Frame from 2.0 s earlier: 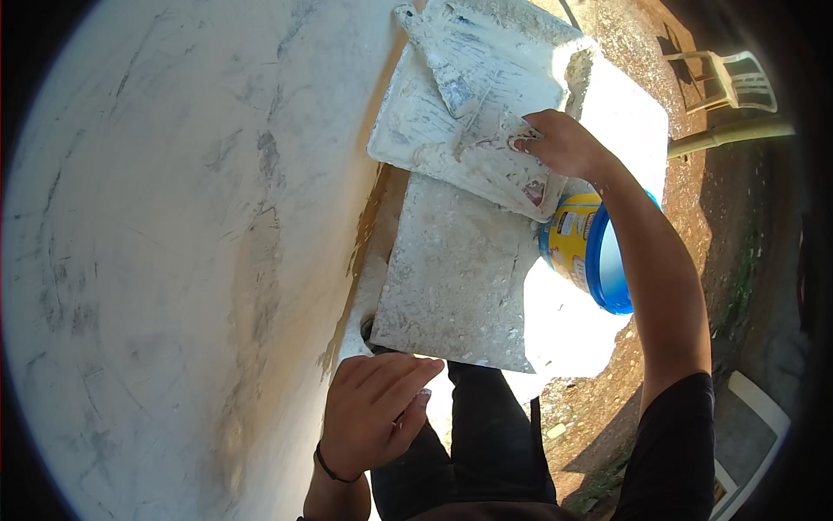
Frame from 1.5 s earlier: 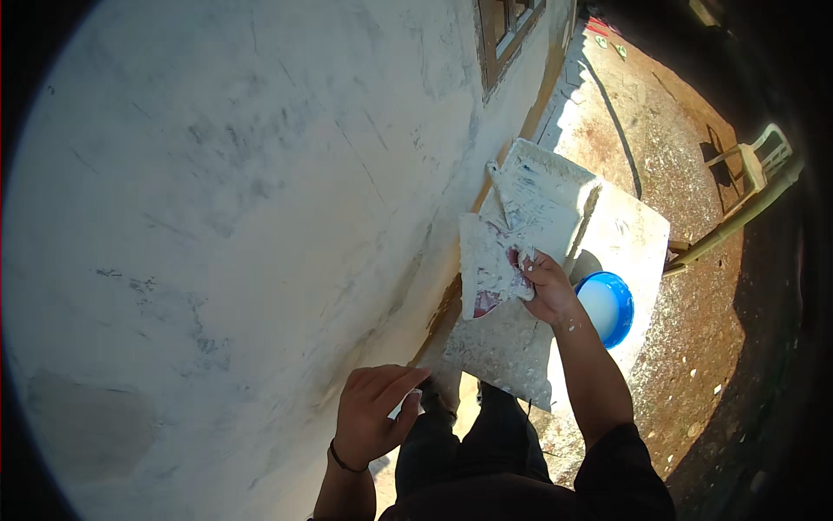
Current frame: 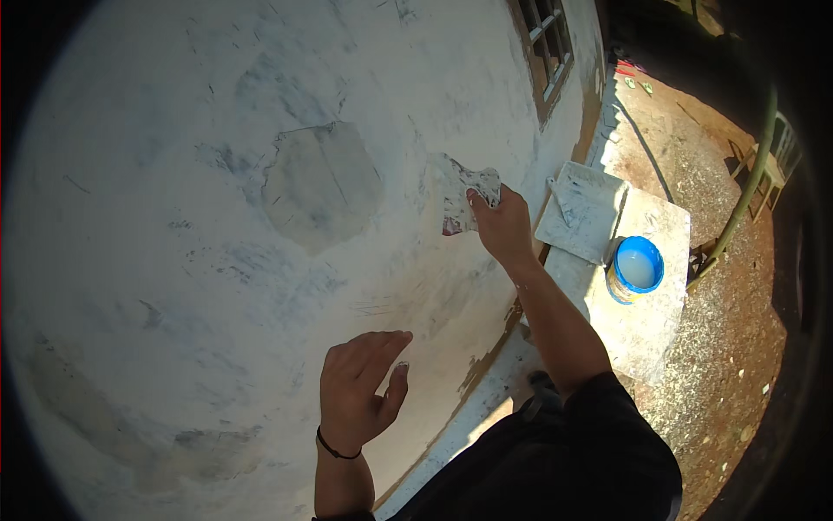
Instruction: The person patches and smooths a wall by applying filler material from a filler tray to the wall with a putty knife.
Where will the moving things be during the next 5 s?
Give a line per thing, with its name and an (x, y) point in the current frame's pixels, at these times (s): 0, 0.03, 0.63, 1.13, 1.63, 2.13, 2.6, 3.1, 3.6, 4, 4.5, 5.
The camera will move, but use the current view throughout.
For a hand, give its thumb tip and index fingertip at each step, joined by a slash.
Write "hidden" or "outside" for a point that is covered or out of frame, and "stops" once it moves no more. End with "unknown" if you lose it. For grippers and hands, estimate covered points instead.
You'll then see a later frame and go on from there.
wide red putty knife caked with white filler: (466, 194) (467, 189) (464, 175) (412, 186) (445, 179) (418, 160) (420, 173) (419, 172) (443, 185) (414, 207) (457, 175) (413, 211)
left hand: (396, 369)/(410, 340) (397, 363)/(411, 333) (401, 312)/(410, 280) (387, 339)/(392, 309) (402, 327)/(410, 296) (390, 329)/(398, 297) (410, 312)/(418, 277) (411, 312)/(421, 277) (399, 318)/(408, 282) (398, 312)/(408, 277) (402, 306)/(410, 270) (419, 302)/(427, 266)
right hand: (471, 193)/(474, 194) (470, 188)/(474, 188) (468, 177)/(466, 176) (411, 216)/(410, 190) (445, 196)/(448, 167) (414, 189)/(417, 159) (421, 201)/(419, 173) (424, 204)/(420, 176) (451, 210)/(448, 178) (428, 238)/(420, 210) (454, 187)/(454, 167) (424, 238)/(419, 208)

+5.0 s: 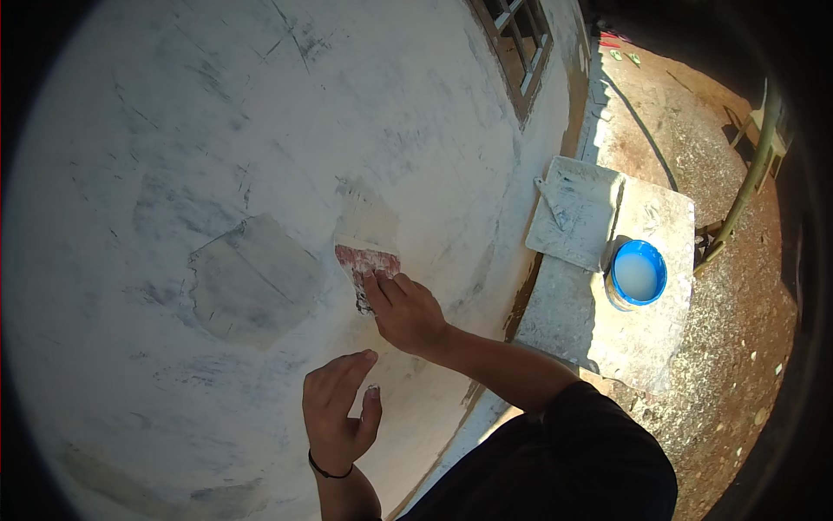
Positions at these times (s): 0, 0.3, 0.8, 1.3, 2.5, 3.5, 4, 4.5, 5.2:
wide red putty knife caked with white filler: (366, 272) (388, 224) (376, 272) (353, 301) (398, 286) (384, 293) (406, 203) (392, 274) (363, 282)
left hand: (370, 389)/(370, 357) (359, 396)/(364, 364) (350, 395)/(354, 363) (336, 384)/(340, 349) (331, 368)/(329, 331) (321, 372)/(317, 341) (316, 369)/(314, 337) stops
right hand: (383, 299)/(371, 271) (401, 260)/(393, 226) (396, 300)/(385, 268) (370, 324)/(359, 298) (402, 290)/(394, 272) (405, 300)/(399, 284) (419, 226)/(416, 211) (405, 282)/(405, 268) (382, 303)/(371, 280)

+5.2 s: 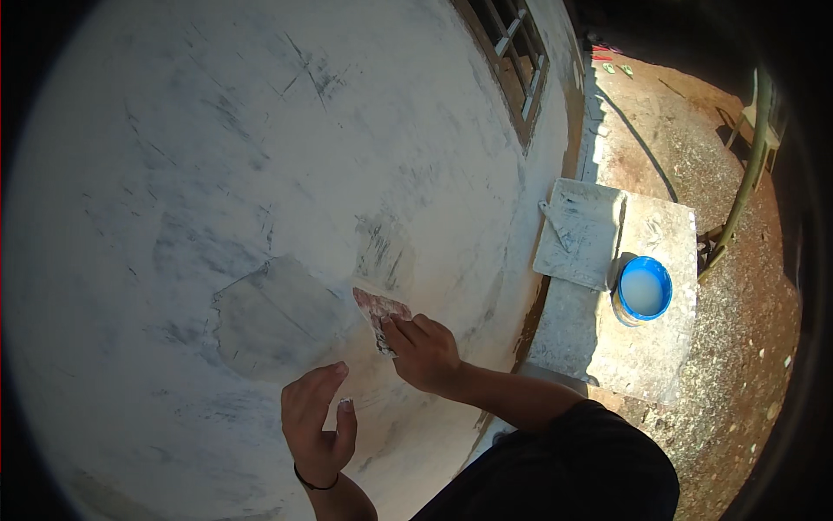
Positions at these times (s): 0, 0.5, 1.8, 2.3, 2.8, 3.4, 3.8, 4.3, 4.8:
wide red putty knife caked with white filler: (381, 315) (444, 224) (394, 265) (407, 276) (424, 236) (443, 266) (378, 331) (433, 281) (414, 292)
left hand: (339, 403)/(342, 371) (339, 404)/(337, 374) (340, 412)/(342, 385) (344, 409)/(344, 381) (340, 404)/(343, 376) (357, 411)/(360, 387) (352, 388)/(353, 357) (347, 368)/(351, 329) (354, 378)/(360, 344)
right hand: (401, 335)/(390, 313) (448, 232)/(447, 225) (405, 299)/(396, 277) (424, 275)/(422, 269) (438, 255)/(438, 244) (447, 281)/(450, 273) (390, 352)/(389, 338) (442, 300)/(442, 285) (419, 322)/(421, 286)

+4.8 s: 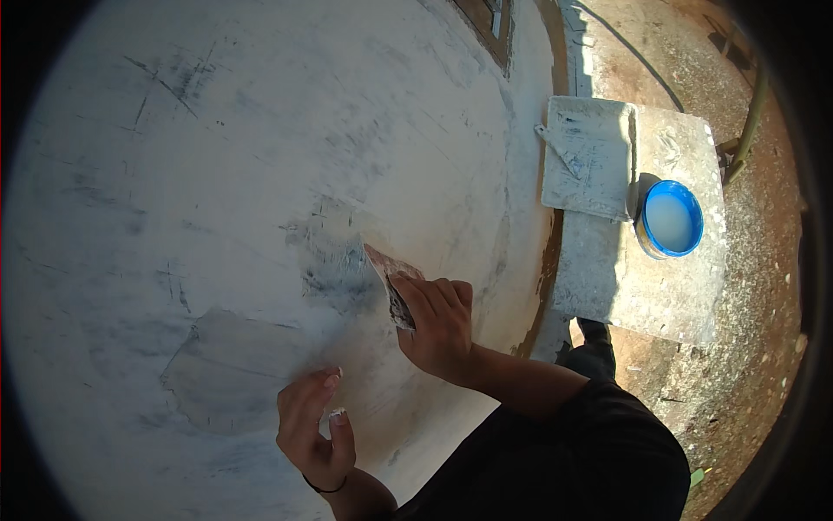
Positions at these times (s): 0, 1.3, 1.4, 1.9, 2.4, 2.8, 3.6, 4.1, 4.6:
wide red putty knife caked with white filler: (394, 283) (366, 294) (368, 327) (428, 206) (354, 343) (406, 214) (367, 263) (425, 207) (338, 328)
left hand: (338, 412)/(332, 377) (343, 430)/(341, 400) (332, 429)/(330, 397) (342, 421)/(337, 393) (326, 425)/(319, 397) (328, 424)/(322, 397) (333, 433)/(324, 406) (339, 422)/(340, 395) (335, 455)/(326, 433)
right hand: (410, 315)/(399, 277) (379, 327)/(361, 306) (386, 347)/(368, 327) (435, 202)/(431, 188) (377, 359)/(354, 344) (420, 201)/(422, 192) (384, 250)/(394, 232) (433, 202)/(439, 194) (357, 358)/(340, 346)

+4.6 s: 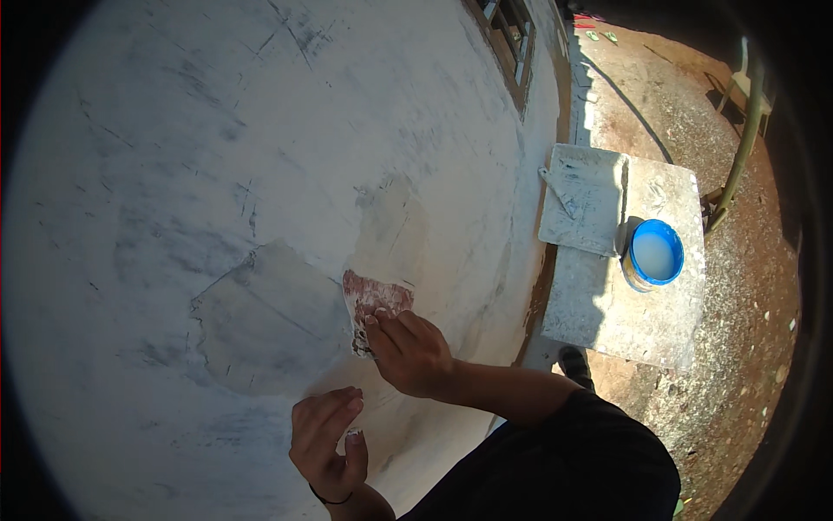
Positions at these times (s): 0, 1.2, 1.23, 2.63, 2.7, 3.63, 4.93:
wide red putty knife caked with white filler: (372, 305) (437, 219) (442, 215) (606, 222) (603, 223) (601, 236) (591, 229)
left hand: (357, 430)/(356, 401) (395, 372)/(396, 335) (394, 375)/(396, 337) (556, 265)/(562, 254) (561, 262)/(566, 252) unknown
right hand: (384, 338)/(373, 321) (452, 206)/(458, 197) (458, 204)/(464, 196) (611, 217)/(612, 213) (605, 215)/(606, 210) (602, 230)/(600, 224) (593, 222)/(590, 218)

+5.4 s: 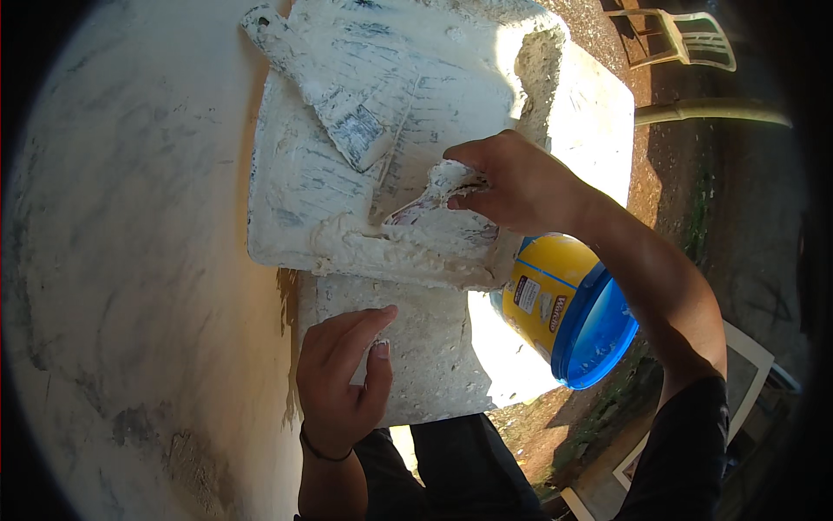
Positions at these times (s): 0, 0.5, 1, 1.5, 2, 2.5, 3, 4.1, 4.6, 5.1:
wide red putty knife caked with white filler: (442, 215) (451, 218) (441, 218) (428, 226) (421, 216) (447, 217) (461, 230) outside outside outside
left hand: (378, 347)/(388, 313) (380, 345)/(392, 313) (377, 339)/(390, 311) (379, 342)/(391, 311) (371, 357)/(382, 327) (354, 392)/(363, 368) (347, 506)/(353, 493) outside outside outside
right hand: (454, 201)/(440, 171) (465, 203)/(449, 173) (453, 202)/(439, 173) (431, 214)/(424, 186) (429, 199)/(414, 172) (456, 199)/(448, 166) (509, 202)/(481, 168) outside outside outside

